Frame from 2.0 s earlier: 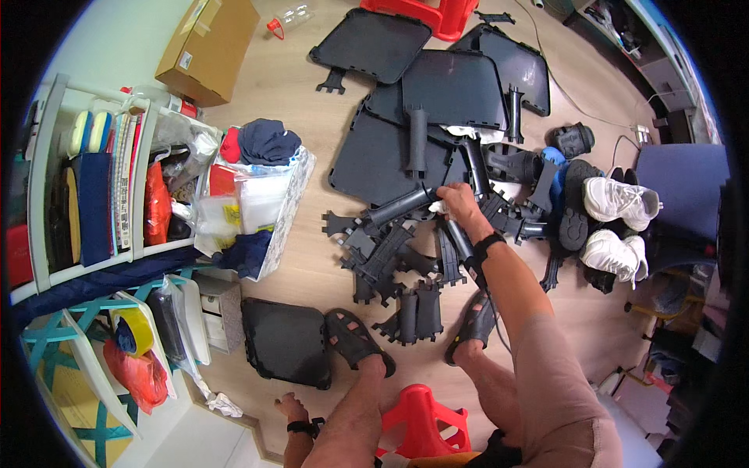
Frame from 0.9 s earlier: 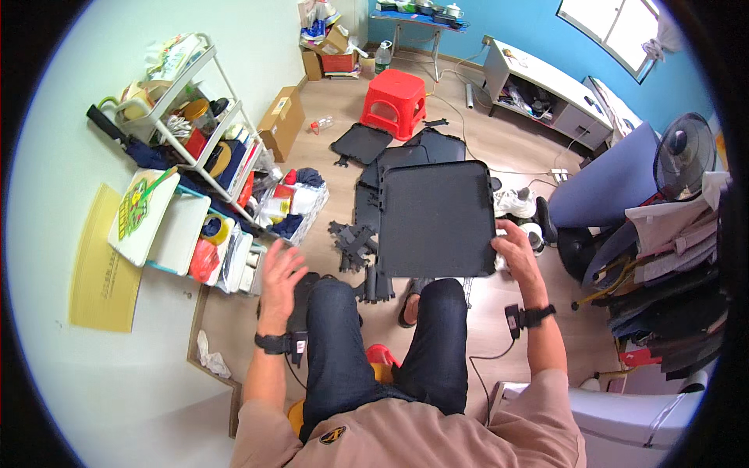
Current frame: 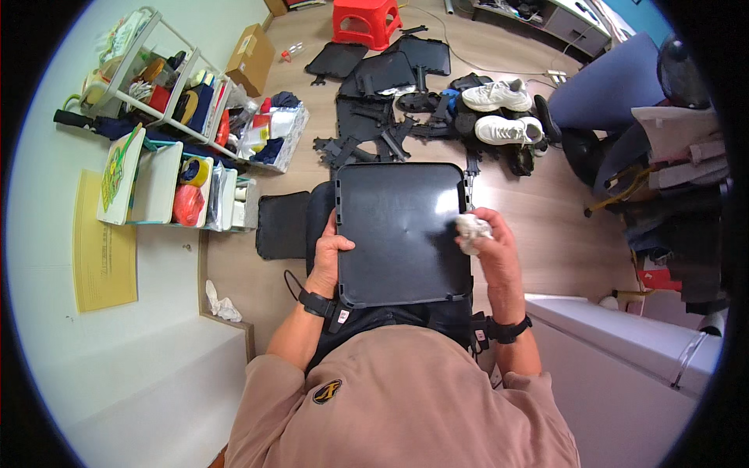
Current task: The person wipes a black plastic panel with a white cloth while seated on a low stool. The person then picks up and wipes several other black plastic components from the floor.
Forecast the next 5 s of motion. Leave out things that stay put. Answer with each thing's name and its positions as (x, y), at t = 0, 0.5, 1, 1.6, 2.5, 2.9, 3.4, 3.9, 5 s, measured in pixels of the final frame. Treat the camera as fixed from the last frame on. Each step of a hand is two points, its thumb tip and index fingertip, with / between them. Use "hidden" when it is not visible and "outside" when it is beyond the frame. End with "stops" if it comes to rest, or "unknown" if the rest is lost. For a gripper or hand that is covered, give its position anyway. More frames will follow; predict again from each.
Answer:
black plastic panel: (403, 233) (406, 235) (409, 233) (414, 236) (416, 232) (424, 230) (421, 230) (420, 237) (418, 243)
white cloth: (470, 232) (373, 217) (360, 221) (354, 212) (369, 302) (370, 297) (405, 303) (375, 299) (388, 191)
left hand: (346, 245)/(349, 204) (350, 255)/(353, 211) (337, 222)/(367, 218) (341, 221)/(363, 214) (342, 218)/(361, 202) (358, 226)/(374, 211) (373, 227)/(379, 218) (374, 234)/(377, 220) (374, 237)/(377, 224)
right hand: (474, 239)/(472, 213) (379, 236)/(371, 202) (382, 240)/(363, 219) (369, 231)/(355, 215) (389, 310)/(368, 298) (390, 308)/(373, 292) (426, 311)/(413, 300) (396, 307)/(378, 295) (404, 202)/(391, 191)

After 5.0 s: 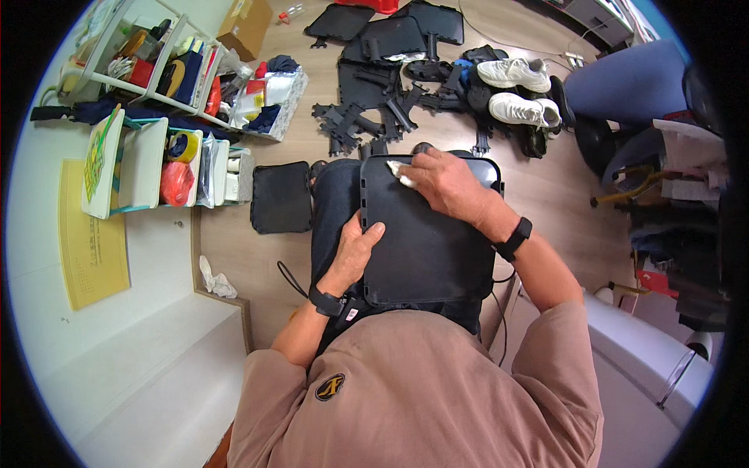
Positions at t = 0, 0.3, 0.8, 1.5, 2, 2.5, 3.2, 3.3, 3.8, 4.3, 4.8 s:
white cloth: (399, 173) (410, 243) (410, 291) (430, 165) (432, 293) (458, 178) (472, 198) (470, 211) (465, 274) (458, 285) (428, 290)
right hand: (417, 186)/(403, 173) (426, 256)/(412, 240) (429, 302)/(413, 288) (447, 181)/(433, 167) (446, 302)/(432, 291) (472, 195)/(460, 180) (481, 214)/(483, 206) (479, 228)/(481, 219) (473, 290)/(475, 280) (465, 302)/(466, 294) (436, 303)/(439, 298)

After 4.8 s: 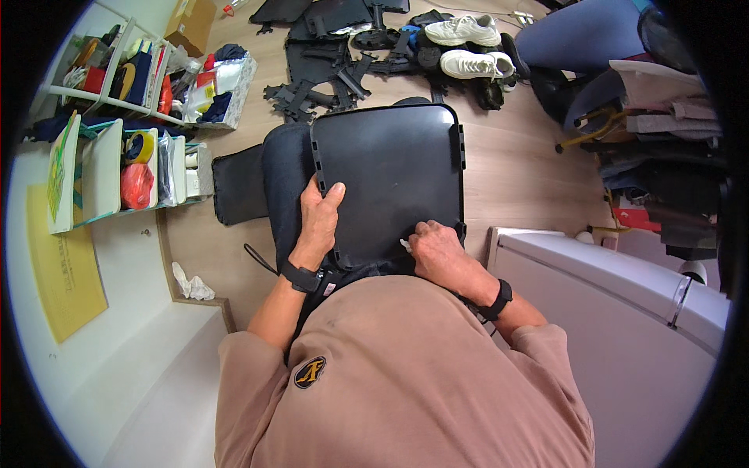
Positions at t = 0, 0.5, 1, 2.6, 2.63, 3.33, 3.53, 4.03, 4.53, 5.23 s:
white cloth: (406, 245) (358, 251) hidden (397, 247) (398, 247) (456, 199) (503, 185) (427, 119) (439, 116) (324, 137)
right hand: (416, 256)/(419, 251) (370, 257)/(374, 255) (357, 263)/(353, 259) (417, 270)/(412, 262) (422, 262)/(414, 255) (469, 217)/(458, 204) (510, 203)/(500, 187) (443, 132)/(435, 119) (443, 132)/(444, 128) (344, 148)/(335, 139)

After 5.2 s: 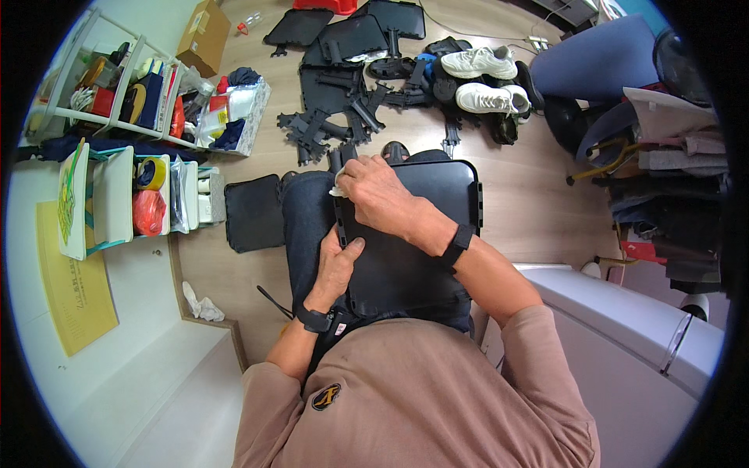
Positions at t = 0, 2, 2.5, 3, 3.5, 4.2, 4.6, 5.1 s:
white cloth: (338, 186) (366, 301) (397, 269) (430, 233) hidden hidden (444, 302) (490, 252)
left hand: (364, 239)/(361, 218) (366, 225)/(376, 218) (370, 225)/(377, 218) (367, 228)/(370, 215) (365, 231)/(367, 221) (369, 231)/(370, 220) (370, 231)/(371, 219) (354, 221)/(356, 205)
right hand: (358, 199)/(349, 189) (388, 318)/(388, 310) (400, 311)/(393, 305) (446, 246)/(433, 230) (469, 235)/(474, 227) (460, 310)/(461, 302) (451, 314)/(449, 308) (491, 242)/(485, 236)

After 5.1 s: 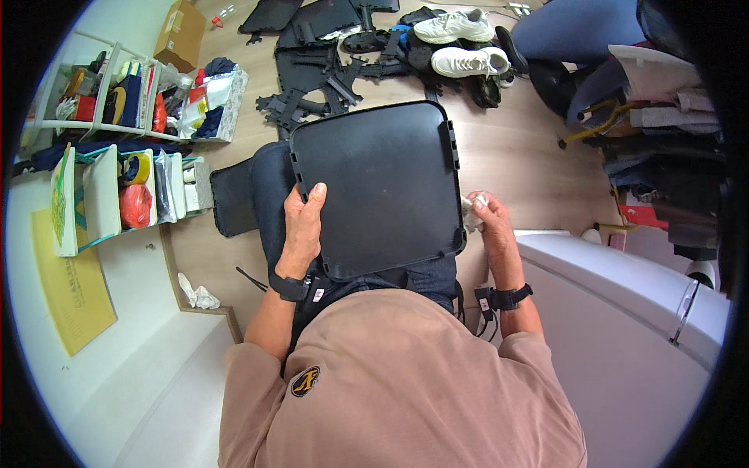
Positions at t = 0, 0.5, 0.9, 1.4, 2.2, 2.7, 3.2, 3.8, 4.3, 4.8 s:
black plastic panel: (378, 190) (384, 198) (402, 232) (349, 200) (338, 205) (328, 208) stops
white cloth: (473, 212) (464, 202) (456, 193) (441, 176) (254, 173) (337, 113) (363, 111) (325, 127) (252, 183) (316, 145)
left hand: (322, 186)/(326, 171) (284, 235)/(258, 160) (323, 250)/(322, 228) (298, 213)/(296, 185) (293, 222)/(280, 184) (285, 227)/(276, 191) (284, 225)/(274, 189) (284, 221)/(274, 187) (284, 223)/(271, 190) (286, 222)/(276, 186)
right hand: (472, 201)/(466, 196) (459, 198)/(443, 186) (498, 187)/(468, 193) (450, 185)/(431, 157) (275, 189)/(264, 177) (342, 127)/(346, 117) (364, 121)/(367, 108) (334, 156)/(327, 139) (264, 217)/(261, 204) (329, 169)/(321, 155)

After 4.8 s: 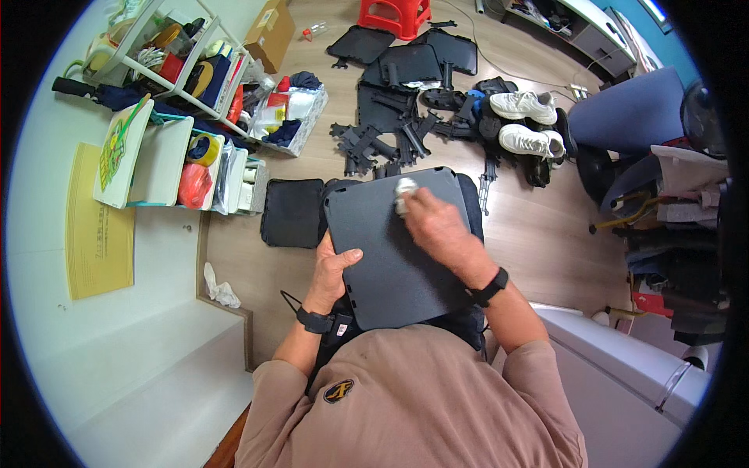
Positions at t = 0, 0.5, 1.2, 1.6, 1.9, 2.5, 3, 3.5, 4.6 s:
black plastic panel: (403, 247) (410, 247) (413, 245) (413, 246) (414, 246) (413, 246) (413, 247) (426, 238) (429, 209)
white cloth: (405, 193) (437, 195) (365, 229) (466, 207) (403, 237) (400, 251) (481, 242) (399, 281) (409, 268)
left hand: (360, 253)/(354, 217) (367, 247)/(362, 210) (344, 225)/(360, 221) (364, 229)/(366, 210) (363, 227)/(366, 209) (364, 229)/(363, 210) (364, 229)/(364, 210) (379, 221)/(376, 201) (380, 199)/(372, 178)
right hand: (410, 217)/(407, 203) (436, 214)/(436, 200) (375, 256)/(370, 238) (462, 227)/(462, 207) (406, 261)/(401, 242) (408, 275)/(403, 258) (480, 259)/(483, 238) (408, 303)/(403, 282) (416, 293)/(413, 272)

